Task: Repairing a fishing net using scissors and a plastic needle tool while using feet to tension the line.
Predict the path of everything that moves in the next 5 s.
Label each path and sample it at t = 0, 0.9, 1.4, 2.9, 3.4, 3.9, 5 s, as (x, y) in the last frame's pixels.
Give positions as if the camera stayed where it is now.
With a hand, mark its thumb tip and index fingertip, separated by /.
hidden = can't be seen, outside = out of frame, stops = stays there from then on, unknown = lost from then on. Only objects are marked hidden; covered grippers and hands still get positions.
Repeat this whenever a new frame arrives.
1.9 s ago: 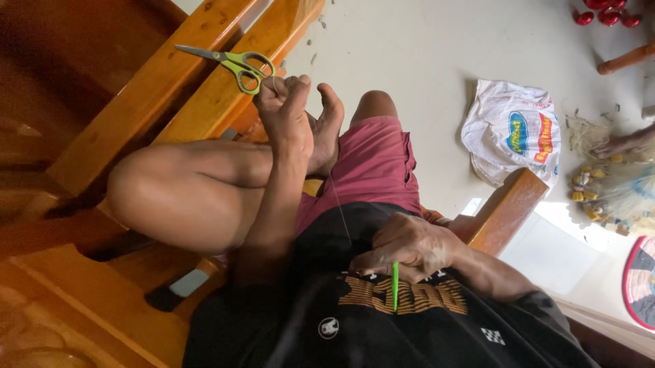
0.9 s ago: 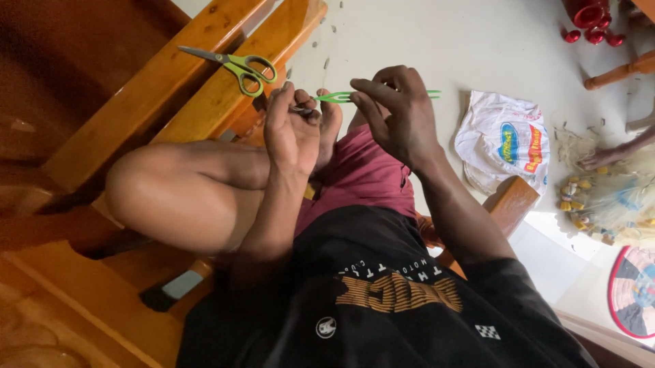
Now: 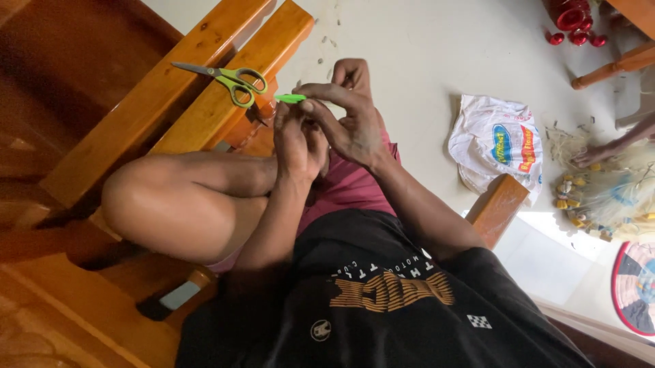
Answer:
green plastic netting needle: (305, 99) (411, 241) (400, 286) (389, 97) (383, 225) (359, 195) (401, 56)
clear fishing net line with small gray sinker: (307, 119) (294, 117) (291, 110) (340, 120) (337, 110) (308, 95) (319, 112)
left hand: (301, 102)/(298, 99) (285, 97)/(282, 106) (308, 95)/(283, 109) (320, 111)/(324, 111) (328, 94)/(333, 86) (296, 91)/(292, 86) (309, 96)/(308, 99)
right hand: (307, 104)/(298, 89) (405, 239)/(386, 232) (376, 275)/(363, 274) (374, 99)/(374, 92) (412, 229)/(359, 208) (354, 203)/(345, 192) (354, 72)/(371, 67)

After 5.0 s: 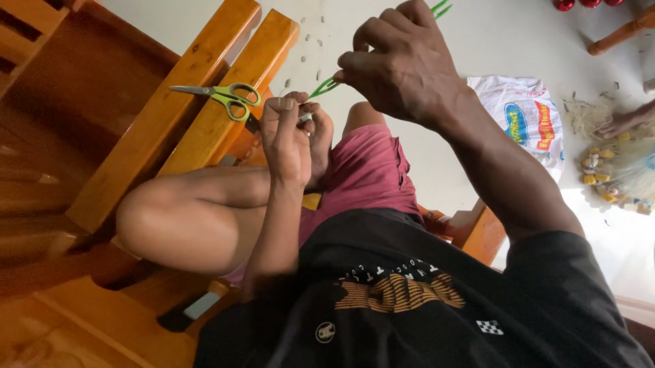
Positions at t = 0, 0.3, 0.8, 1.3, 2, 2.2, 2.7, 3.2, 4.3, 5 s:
green plastic netting needle: (377, 53) (364, 67) (371, 71) (347, 118) (345, 95) (345, 90) (350, 123) (354, 152) (367, 232) (332, 73)
clear fishing net line with small gray sinker: (305, 118) (304, 122) (307, 122) (312, 121) (321, 119) (326, 123) (320, 127) (284, 117) (273, 113) (290, 121)
left hand: (293, 103)/(294, 106) (293, 105)/(292, 111) (296, 108)/(294, 113) (298, 105)/(297, 112) (315, 117)/(307, 110) (322, 121)/(312, 115) (312, 127)/(304, 117) (273, 118)/(268, 112) (287, 120)/(261, 110) (278, 107)/(280, 112)
right hand: (333, 75)/(347, 68) (332, 89)/(341, 79) (336, 90)/(351, 79) (333, 142)/(326, 113) (369, 167)/(357, 159) (357, 149)/(366, 103) (322, 196)/(319, 197) (359, 158)/(352, 150) (365, 241)/(353, 230) (320, 64)/(338, 69)

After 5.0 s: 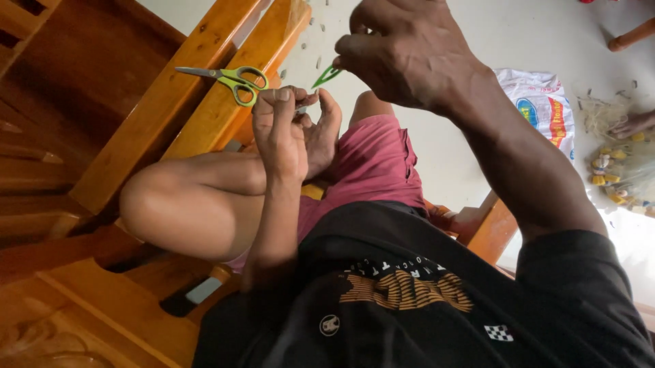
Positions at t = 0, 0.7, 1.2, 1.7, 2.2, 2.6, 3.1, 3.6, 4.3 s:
green plastic netting needle: (348, 59) (359, 81) (357, 180) (361, 199) (347, 260) (323, 258) (337, 270) (368, 252) (398, 98)
clear fishing net line with small gray sinker: (301, 108) (313, 113) (319, 105) (318, 110) (322, 107) (326, 106) (326, 109) (332, 117) (325, 119)
left hand: (289, 93)/(292, 99) (296, 93)/(297, 103) (319, 106)/(302, 103) (324, 110)/(303, 103) (328, 109)/(306, 105) (333, 106)/(312, 108) (335, 108)/(315, 114) (346, 113)/(324, 114) (310, 103)/(312, 108)
right hand: (336, 49)/(354, 55) (328, 118)/(327, 120) (357, 158)/(342, 143) (352, 200)/(335, 193) (340, 247)/(313, 234) (321, 262)/(294, 242) (324, 263)/(294, 249) (347, 251)/(321, 238) (370, 104)/(369, 90)

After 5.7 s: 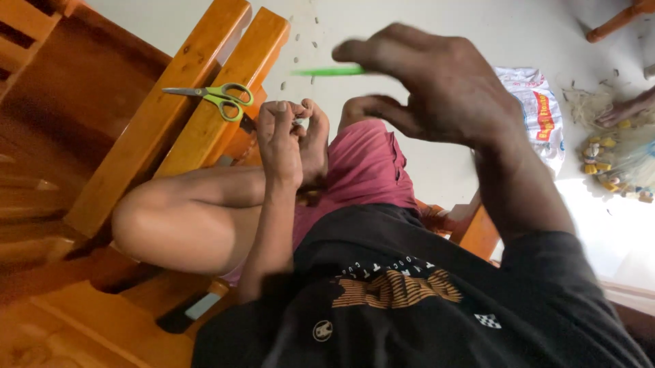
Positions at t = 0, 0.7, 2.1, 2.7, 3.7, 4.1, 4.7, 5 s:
green plastic netting needle: (353, 71) (419, 193) (366, 58) (354, 67) (348, 67) (335, 84) (302, 161) (378, 121)
clear fishing net line with small gray sinker: (299, 122) (289, 121) (297, 121) (298, 123) (299, 120) (304, 116) (294, 101) (261, 90)
left hand: (284, 103)/(292, 111) (277, 111)/(280, 113) (285, 116)/(286, 116) (289, 119)/(290, 118) (287, 110)/(296, 108) (294, 106)/(300, 98) (283, 90)/(289, 82) (249, 89)/(252, 86)
right hand: (350, 110)/(340, 52) (403, 187)/(372, 181) (324, 80)/(335, 63) (328, 87)/(334, 77) (321, 89)/(327, 79) (329, 154)/(306, 101) (319, 200)/(297, 192) (360, 137)/(368, 124)

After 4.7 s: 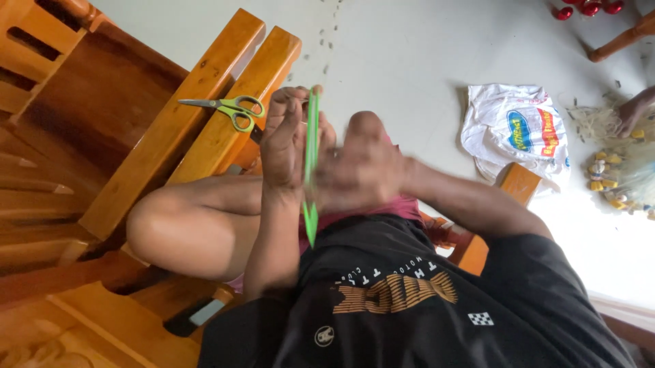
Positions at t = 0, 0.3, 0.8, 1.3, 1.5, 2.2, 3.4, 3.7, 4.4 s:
green plastic netting needle: (311, 169) (384, 133) (337, 209) (366, 97) (361, 98) (400, 74) (397, 72) (417, 71) hidden
clear fishing net line with small gray sinker: (304, 112) (273, 102) (291, 112) (291, 122) (295, 125) (310, 121) (322, 133) (322, 133) (328, 127)
left hand: (295, 102)/(300, 95) (263, 101)/(265, 98) (306, 115)/(281, 103) (276, 108)/(280, 114) (277, 107)/(287, 118) (307, 117)/(297, 113) (319, 134)/(310, 118) (318, 133)/(310, 121) (325, 133)/(319, 124)
right hand: (327, 206)/(305, 198) (366, 148)/(374, 135) (325, 227)/(310, 200) (329, 108)/(335, 98) (327, 106)/(332, 97) (421, 71)/(376, 66) (378, 60)/(360, 64) (389, 71)/(366, 71) unknown

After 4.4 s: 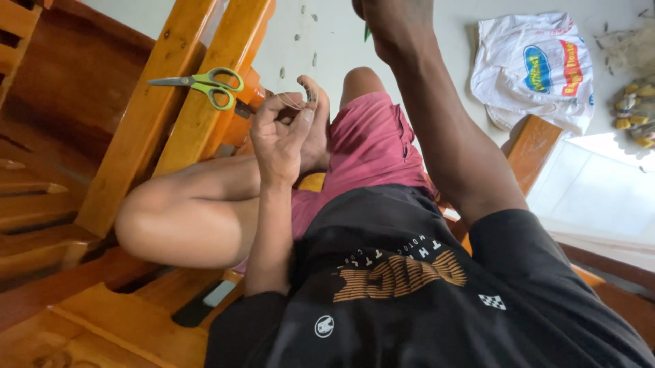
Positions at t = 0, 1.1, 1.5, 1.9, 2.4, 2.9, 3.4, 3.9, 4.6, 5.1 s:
green plastic netting needle: hidden (359, 76) (352, 68) (337, 76) (289, 119) (344, 112) (403, 245) (487, 105) (488, 122) (467, 1)
clear fishing net line with small gray sinker: (310, 104) (287, 99) (290, 104) (300, 106) (300, 97) (300, 96) (295, 100) (295, 101) (296, 98) (282, 106)
left hand: (308, 112)/(299, 102) (235, 109)/(258, 87) (241, 110)/(271, 92) (244, 93)/(279, 86) (257, 88)/(290, 78) (290, 97)/(284, 83) (304, 103)/(282, 84) (306, 99)/(285, 87) (299, 97)/(280, 90) (280, 105)/(261, 101)

